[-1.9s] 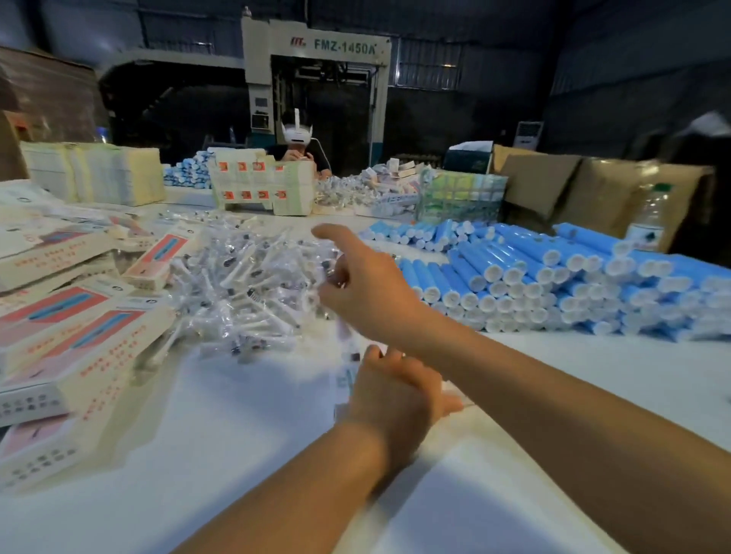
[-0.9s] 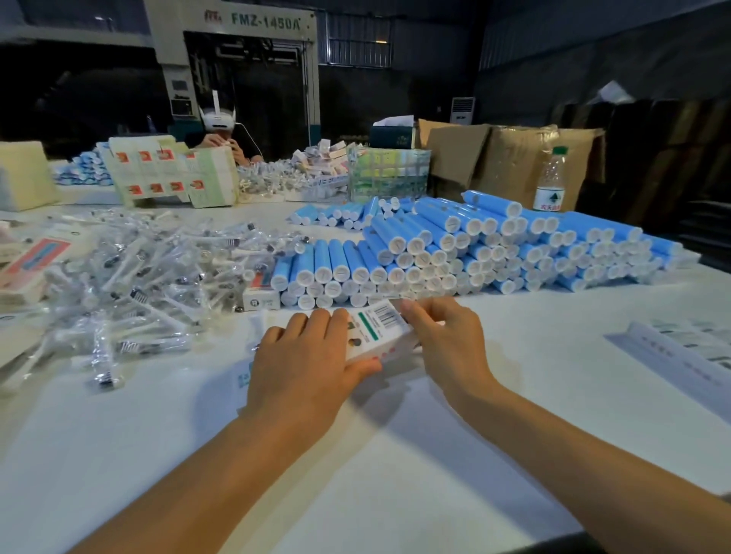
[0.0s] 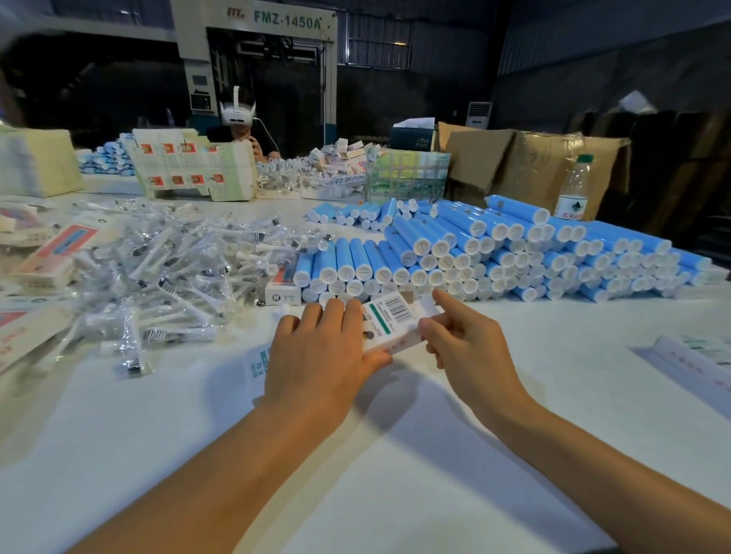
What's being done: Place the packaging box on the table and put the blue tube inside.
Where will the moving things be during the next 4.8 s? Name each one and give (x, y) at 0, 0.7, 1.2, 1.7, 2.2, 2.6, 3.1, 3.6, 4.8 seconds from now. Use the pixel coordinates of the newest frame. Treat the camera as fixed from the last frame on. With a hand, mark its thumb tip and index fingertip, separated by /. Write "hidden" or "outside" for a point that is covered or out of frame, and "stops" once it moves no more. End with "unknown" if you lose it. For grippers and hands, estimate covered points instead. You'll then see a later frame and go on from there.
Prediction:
white printed packaging box: (343, 340) (347, 340) (354, 347) (355, 349) (356, 348) (361, 346) (346, 343) (344, 349) (463, 342)
left hand: (393, 342)/(358, 286) (402, 345)/(359, 286) (415, 351)/(377, 294) (406, 356)/(365, 305) (411, 356)/(377, 292) (403, 373)/(366, 320) (398, 354)/(354, 309) (404, 344)/(365, 284) (414, 365)/(383, 327)
right hand: (420, 317)/(432, 283) (418, 306)/(434, 271) (418, 327)/(407, 324) (430, 305)/(392, 315) (436, 321)/(409, 315) (441, 315)/(421, 296) (423, 313)/(428, 319) (422, 318)/(428, 331) (512, 366)/(497, 318)

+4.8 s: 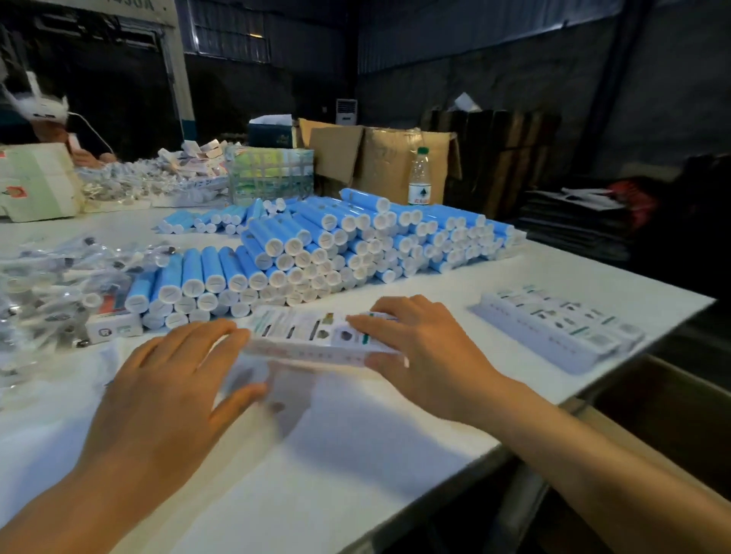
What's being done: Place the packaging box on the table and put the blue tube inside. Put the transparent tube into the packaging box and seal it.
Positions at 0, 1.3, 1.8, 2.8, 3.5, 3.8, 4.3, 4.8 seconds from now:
white printed packaging box: (320, 336) hidden hidden (481, 321) stops
white printed packaging box: outside outside outside (184, 373) (191, 366) (180, 373) (181, 367) (178, 362)
blue tube with white cap: hidden hidden hidden hidden hidden hidden (228, 205) (302, 227)
left hand: (263, 372)/(236, 339) (262, 384)/(265, 386) outside (176, 350)/(177, 369) (246, 375)/(210, 309) (251, 378)/(224, 332) (248, 375)/(224, 323) (247, 363)/(215, 302)
right hand: (362, 349)/(345, 307) (257, 364)/(250, 377) (269, 379)/(245, 384) (284, 317)/(270, 323) (288, 314)/(273, 320) (264, 200)/(265, 202) (249, 221)/(249, 233) (302, 226)/(309, 234)

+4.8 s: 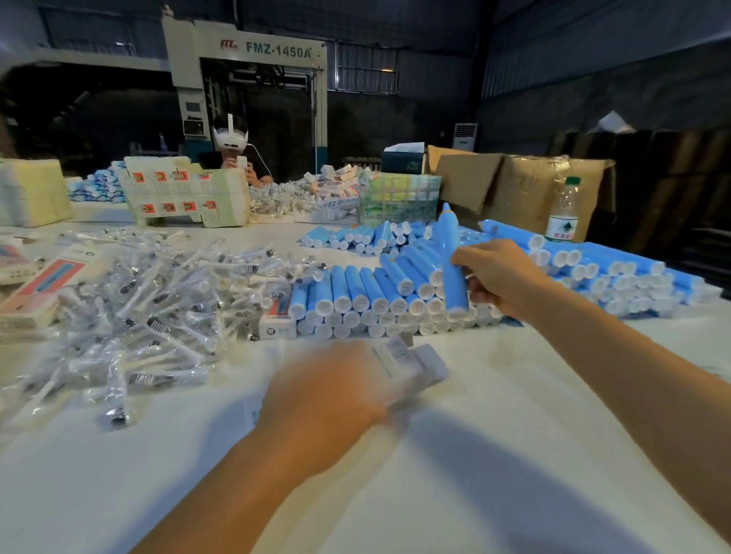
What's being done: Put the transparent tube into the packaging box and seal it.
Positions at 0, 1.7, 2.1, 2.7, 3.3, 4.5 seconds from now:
white printed packaging box: (348, 383) (371, 400) (338, 423) (362, 411) (387, 390) (361, 378)
clear-wrapped toothbrush head: (278, 364) (278, 364) (278, 364) (379, 289) (445, 348) hidden
left hand: (394, 391)/(368, 325) (419, 417)/(393, 350) (406, 426)/(386, 396) (407, 438)/(396, 373) (418, 398)/(389, 325) (403, 380)/(369, 313)
right hand: (451, 259)/(458, 268) (439, 293)/(429, 311) (275, 338)/(287, 346) (381, 267)/(380, 250) (447, 334)/(460, 335) (428, 343)/(425, 316)

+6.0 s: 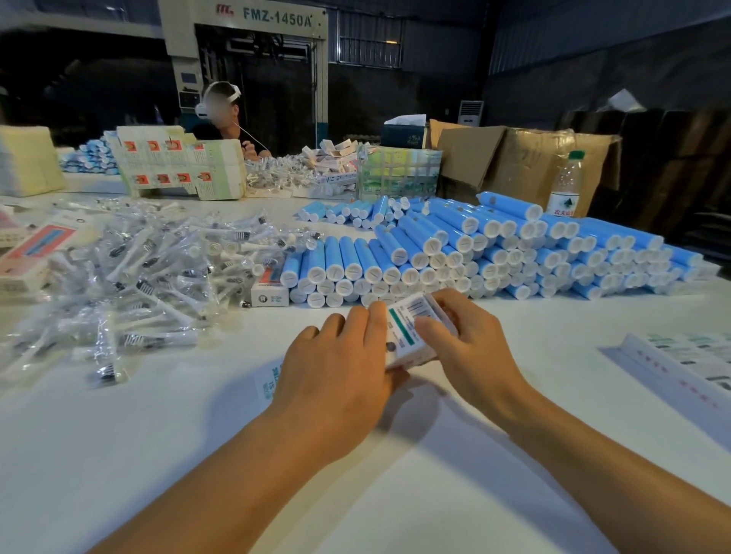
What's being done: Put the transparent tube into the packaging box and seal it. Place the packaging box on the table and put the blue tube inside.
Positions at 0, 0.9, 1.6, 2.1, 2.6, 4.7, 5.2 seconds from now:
white printed packaging box: (356, 346) (346, 337) (345, 334) (343, 337) (342, 333) (723, 405) hidden
left hand: (412, 353)/(387, 282) (391, 349)/(367, 279) (390, 354)/(361, 288) (403, 342)/(369, 269) (400, 341)/(367, 267) (426, 392)/(426, 364) (397, 380)/(398, 378)
right hand: (416, 320)/(409, 314) (422, 314)/(395, 300) (413, 308)/(418, 271) (414, 306)/(415, 301) (422, 300)/(424, 305) outside/(727, 391) (388, 351)/(391, 361)

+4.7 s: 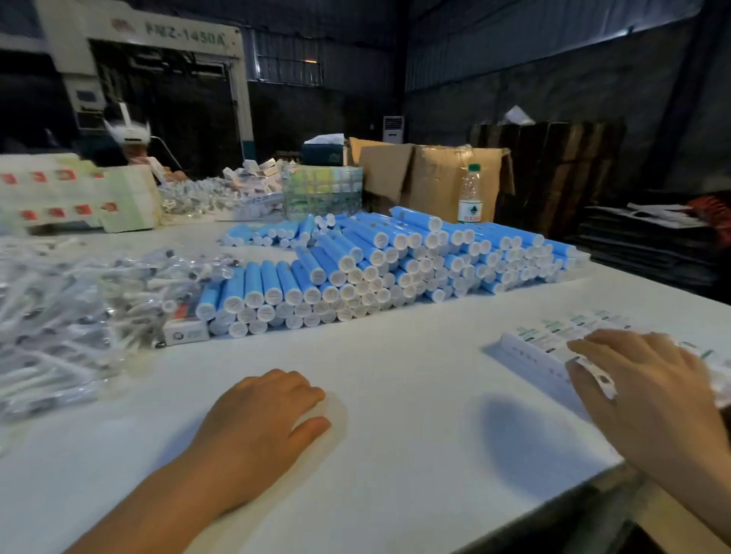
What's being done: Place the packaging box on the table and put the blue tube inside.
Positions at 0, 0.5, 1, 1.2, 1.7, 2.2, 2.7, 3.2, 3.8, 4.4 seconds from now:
white printed packaging box: (577, 371) hidden hidden hidden hidden (503, 361) stops
white printed packaging box: hidden outside outside outside outside (287, 355) (267, 374) (262, 388) (196, 400) (257, 373)
blue tube with white cap: hidden hidden hidden hidden hidden hidden hidden (201, 297) (284, 277) (382, 254)
left hand: (338, 406)/(341, 378) (311, 399)/(316, 396) (43, 330)/(40, 331) outside outside (238, 403)/(253, 361) (288, 380)/(264, 321) (289, 389)/(269, 347) (258, 394)/(235, 405) (284, 375)/(261, 316)
right hand: (576, 361)/(577, 359) (308, 371)/(311, 380) unknown

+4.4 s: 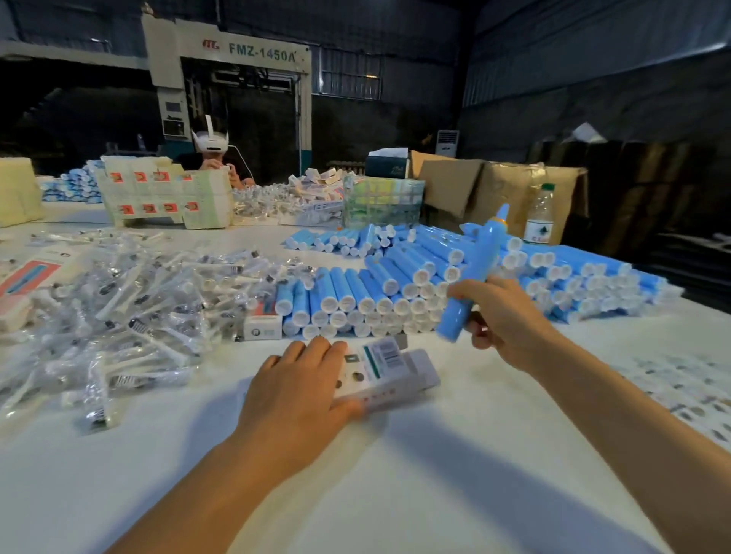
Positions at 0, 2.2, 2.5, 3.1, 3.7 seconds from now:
white printed packaging box: (343, 379) hidden (348, 393) (367, 379) (359, 360)
clear-wrapped toothbrush head: hidden hidden (281, 309) (455, 332) hidden
right hand: (447, 296)/(453, 298) (118, 367)/(77, 301) (273, 267)/(266, 247) (438, 330)/(449, 317) (438, 340)/(430, 346)

